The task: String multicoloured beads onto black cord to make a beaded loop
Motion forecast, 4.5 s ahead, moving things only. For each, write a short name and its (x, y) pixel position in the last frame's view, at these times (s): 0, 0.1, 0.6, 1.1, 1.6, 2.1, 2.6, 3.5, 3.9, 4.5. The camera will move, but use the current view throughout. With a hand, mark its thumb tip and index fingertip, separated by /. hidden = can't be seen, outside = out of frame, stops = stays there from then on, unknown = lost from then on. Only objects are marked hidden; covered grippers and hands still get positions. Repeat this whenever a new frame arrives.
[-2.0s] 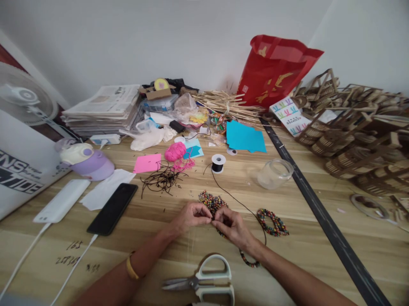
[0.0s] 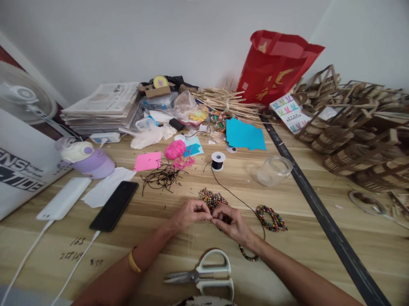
black cord strung with multicoloured beads: (242, 250) (242, 250) (235, 245) (217, 236) (232, 260) (221, 243) (218, 238) (229, 250) (231, 250) (232, 248)
white-handled scissors: (198, 276) (198, 276) (198, 276) (198, 276) (198, 276) (197, 278) (197, 282) (197, 290) stops
left hand: (213, 219)/(209, 218) (211, 220)/(208, 219) (206, 224)/(203, 222) (207, 223)/(205, 222) (212, 215)/(209, 217) (212, 213)/(208, 215) (212, 213)/(208, 215) (211, 211)/(209, 212) (211, 214)/(211, 216) (214, 214)/(215, 216)
right hand: (212, 220)/(213, 222) (212, 221)/(213, 224) (220, 220)/(219, 218) (226, 240)/(223, 241) (231, 233)/(228, 238) (212, 288)/(205, 272) unknown

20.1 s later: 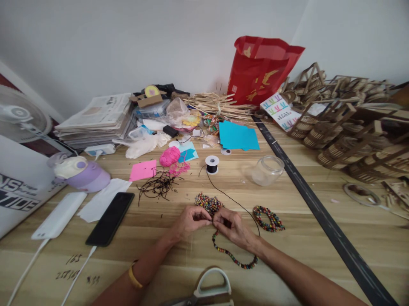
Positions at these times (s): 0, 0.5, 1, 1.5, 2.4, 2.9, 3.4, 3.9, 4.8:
right hand: (216, 223)/(216, 227) (215, 224)/(215, 228) (214, 225)/(214, 229) (213, 227)/(213, 227) (215, 219)/(217, 227) (213, 225)/(214, 224) (217, 217)/(217, 221) stops

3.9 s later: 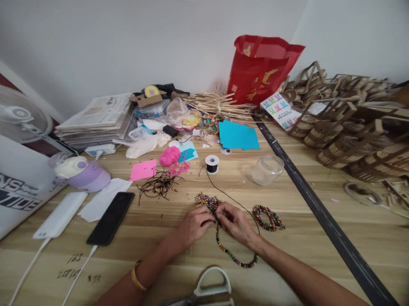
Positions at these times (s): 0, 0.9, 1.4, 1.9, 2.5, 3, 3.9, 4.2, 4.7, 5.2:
black cord strung with multicoloured beads: (228, 252) (228, 253) (228, 253) (228, 252) (232, 257) (234, 258) (231, 255) stops
left hand: (212, 221)/(216, 224) (210, 218)/(212, 219) (211, 219)/(214, 220) (213, 220)/(216, 224) (212, 219)/(214, 222) (215, 211)/(213, 217) (196, 203)/(203, 208) (194, 202)/(203, 205) (206, 207)/(209, 206) (207, 208)/(208, 210)

